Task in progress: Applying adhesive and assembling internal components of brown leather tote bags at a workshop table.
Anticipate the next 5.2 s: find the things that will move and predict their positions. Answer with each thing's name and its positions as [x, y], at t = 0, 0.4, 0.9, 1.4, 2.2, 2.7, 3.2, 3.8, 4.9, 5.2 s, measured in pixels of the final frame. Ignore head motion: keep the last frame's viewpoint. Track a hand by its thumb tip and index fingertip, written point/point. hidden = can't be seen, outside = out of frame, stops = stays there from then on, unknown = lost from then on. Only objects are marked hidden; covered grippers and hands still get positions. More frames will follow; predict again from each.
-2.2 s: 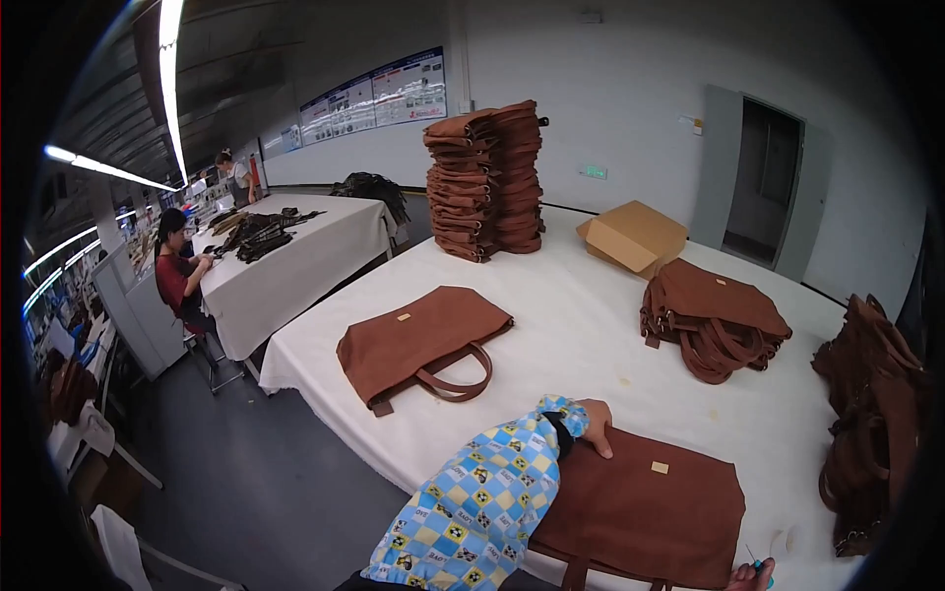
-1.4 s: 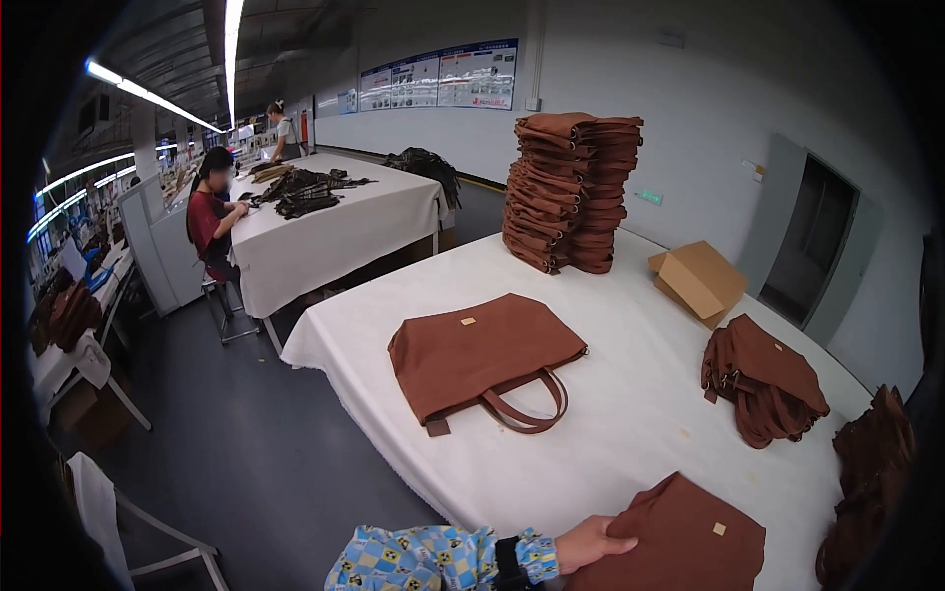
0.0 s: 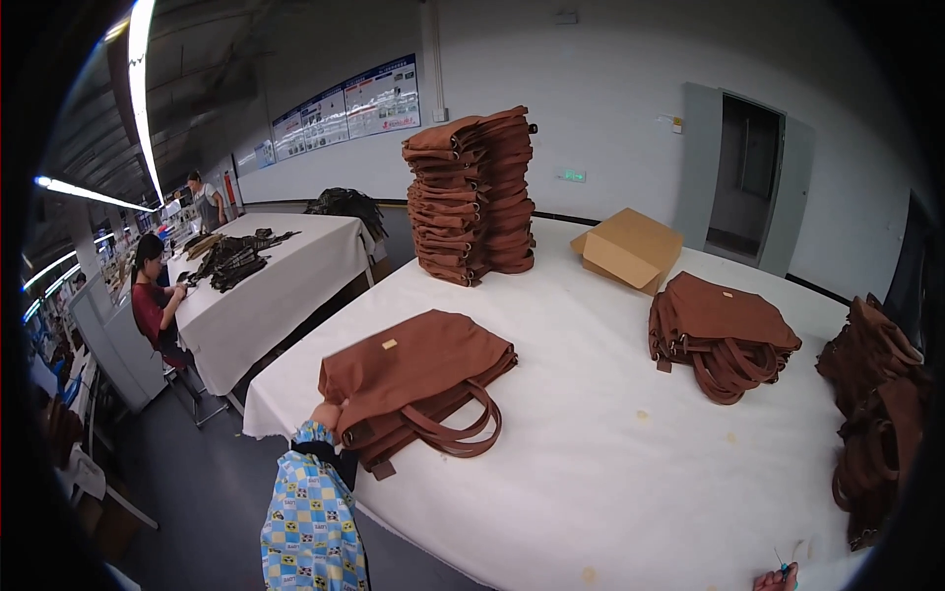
brown tote bag with gold plate: [725, 312] [725, 312] [725, 312] [725, 312] [700, 466] [673, 498] stops
awl with turquoise handle: [784, 569] [783, 576] [771, 584] [779, 558] [795, 575] [793, 574] [795, 574] [790, 579] stops
left hand: [345, 395]/[345, 399] [350, 417]/[320, 398] [458, 444]/[444, 410] [713, 379]/[732, 351] [687, 549]/[711, 521] [608, 587]/[605, 541] [551, 586]/[542, 537] [530, 568]/[511, 508] [535, 525]/[512, 467] [404, 542]/[361, 464]
right hand: [795, 569]/[791, 564] [792, 578]/[789, 573] outside/[766, 586] [765, 590]/[771, 580] [785, 583]/[794, 571] [788, 576]/[794, 565] [790, 576]/[795, 566] [785, 580]/[789, 571] stops

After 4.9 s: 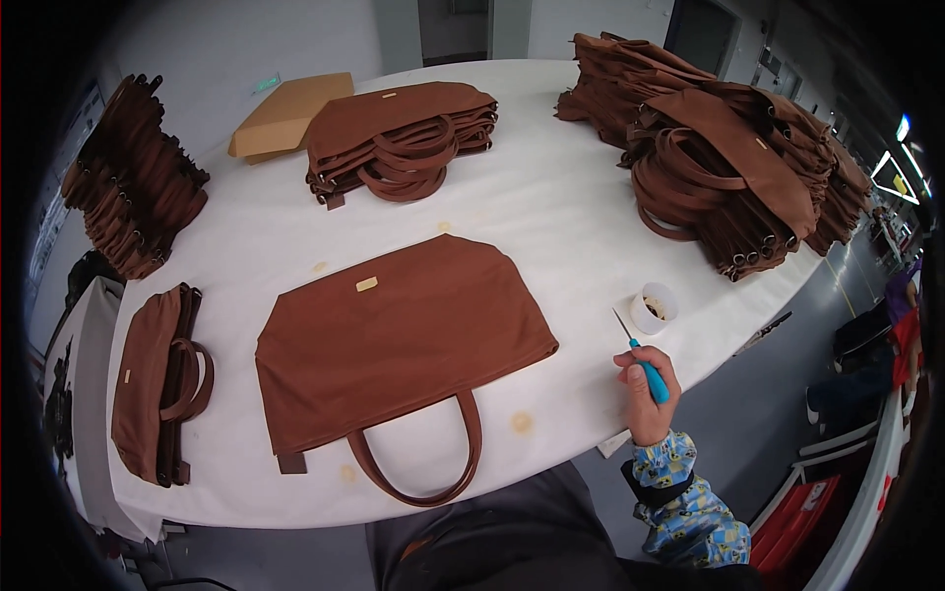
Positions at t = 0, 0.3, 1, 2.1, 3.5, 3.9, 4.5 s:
brown tote bag with gold plate: [396, 337] [396, 337] [386, 340] [378, 419] [360, 410] [363, 385] [364, 402]
awl with turquoise handle: [642, 359] [649, 359] [643, 355] [573, 375] hidden [530, 302] [544, 357]
right hand: [632, 365]/[633, 351] [640, 364]/[639, 348] [638, 363]/[637, 348] [559, 413]/[563, 388] unknown

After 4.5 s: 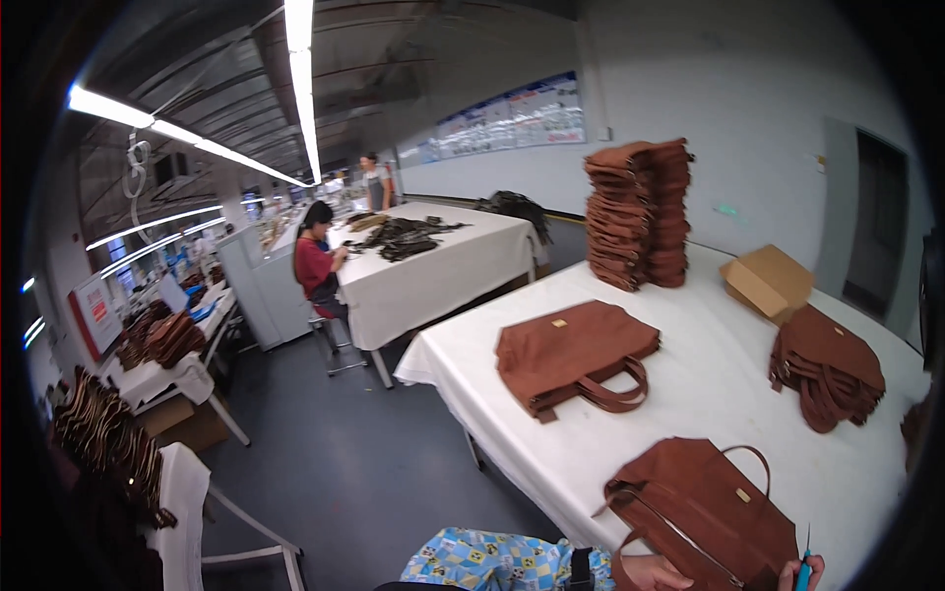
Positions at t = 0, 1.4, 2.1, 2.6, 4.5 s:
brown tote bag with gold plate: [706, 514] [726, 524] [709, 530] [717, 531] [712, 520]
awl with turquoise handle: [805, 566] hidden hidden hidden outside
left hand: [690, 576]/outside outside outside outside outside

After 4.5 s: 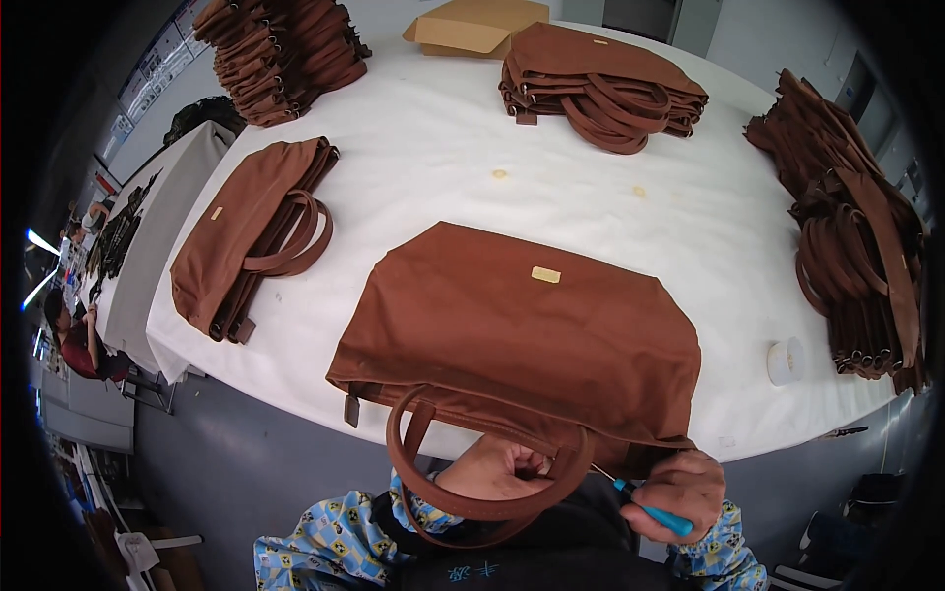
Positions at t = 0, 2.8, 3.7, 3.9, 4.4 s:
brown tote bag with gold plate: [520, 337] [549, 335] [542, 332] [532, 332] [525, 328]
awl with turquoise handle: [641, 499] [771, 440] [822, 384] [831, 384] [688, 399]
left hand: [561, 495]/[557, 476] [531, 462]/[528, 419] [555, 446]/[567, 391] [560, 448]/[563, 390] [566, 451]/[560, 401]
right hand: [620, 507]/[639, 495] [758, 440]/[767, 434] [821, 368]/[821, 380] [833, 370]/[831, 381] [693, 395]/[693, 388]

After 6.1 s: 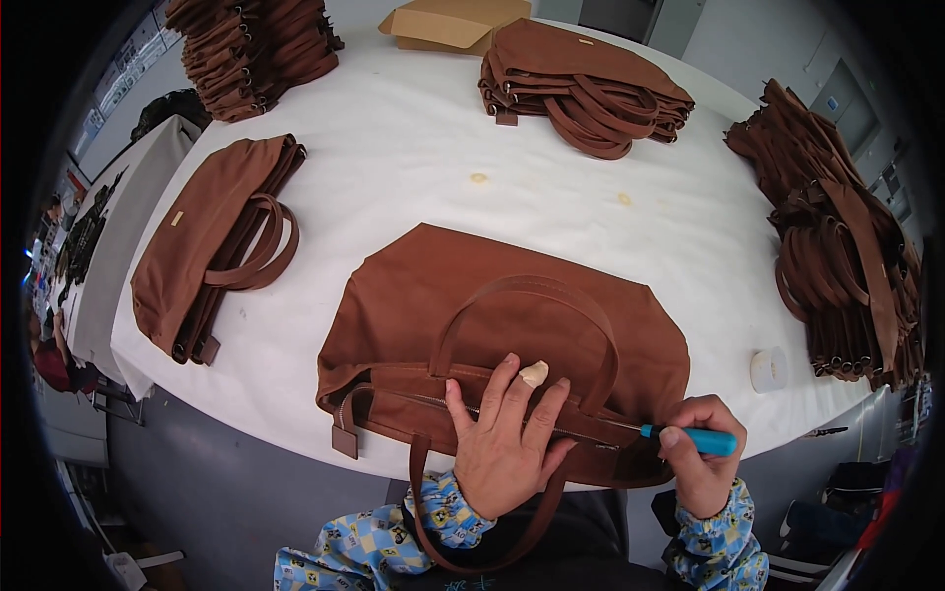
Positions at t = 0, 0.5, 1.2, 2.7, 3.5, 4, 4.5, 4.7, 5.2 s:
brown tote bag with gold plate: [505, 345] [504, 345] hidden [536, 347] [495, 342] [494, 343] [509, 351] stops
awl with turquoise handle: [669, 434] [669, 439] [647, 435] [820, 410] [648, 450] [653, 449] [644, 444] [641, 441] [649, 442]
right hand: [664, 428]/[674, 427] [661, 430]/[672, 432] [640, 431]/[653, 428] [821, 407]/[818, 409] [627, 458]/[648, 442] [638, 452]/[655, 439] [631, 454]/[648, 436] [626, 447]/[644, 434] [644, 448]/[662, 435]

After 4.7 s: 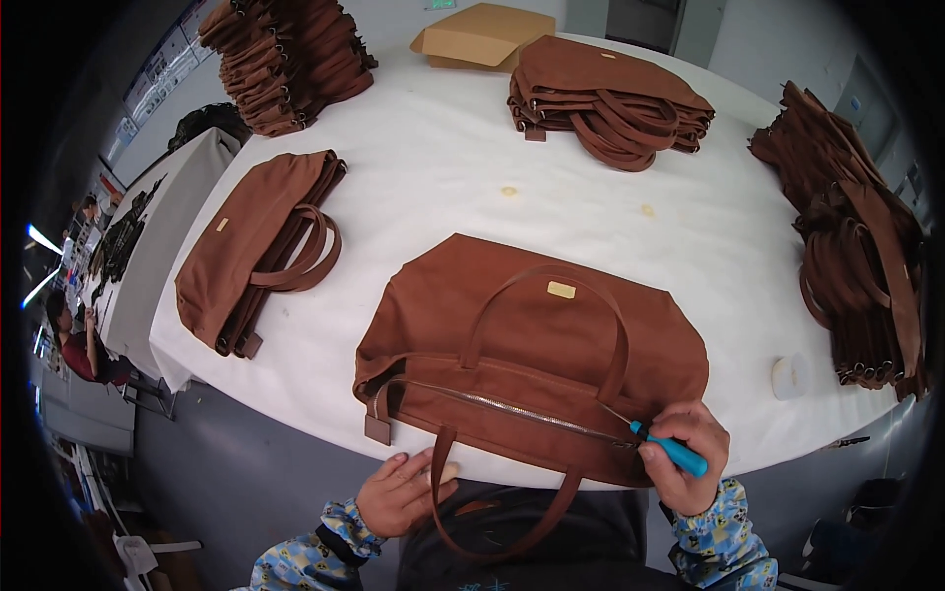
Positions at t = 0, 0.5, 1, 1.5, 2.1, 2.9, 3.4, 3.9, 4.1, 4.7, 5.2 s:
brown tote bag with gold plate: [533, 352] [534, 357] [558, 358] [569, 365] [559, 365] stops
awl with turquoise handle: [654, 440] [662, 442] [835, 401] [811, 387] [639, 460] [586, 451] [585, 452] [589, 455] [582, 455] stops
left hand: [434, 500]/[449, 486] [421, 394]/[420, 365] [459, 374]/[431, 383] [479, 419]/[470, 419] [495, 443]/[503, 421] [504, 441]/[505, 425] [505, 441]/[506, 425] unknown
right hand: [640, 445]/[658, 433] [658, 447]/[675, 434] [836, 390]/[839, 398] [810, 379]/[817, 388] [651, 466]/[651, 446] [582, 462]/[587, 441] [582, 464]/[588, 444] [581, 466]/[590, 446] [575, 468]/[585, 448] stops

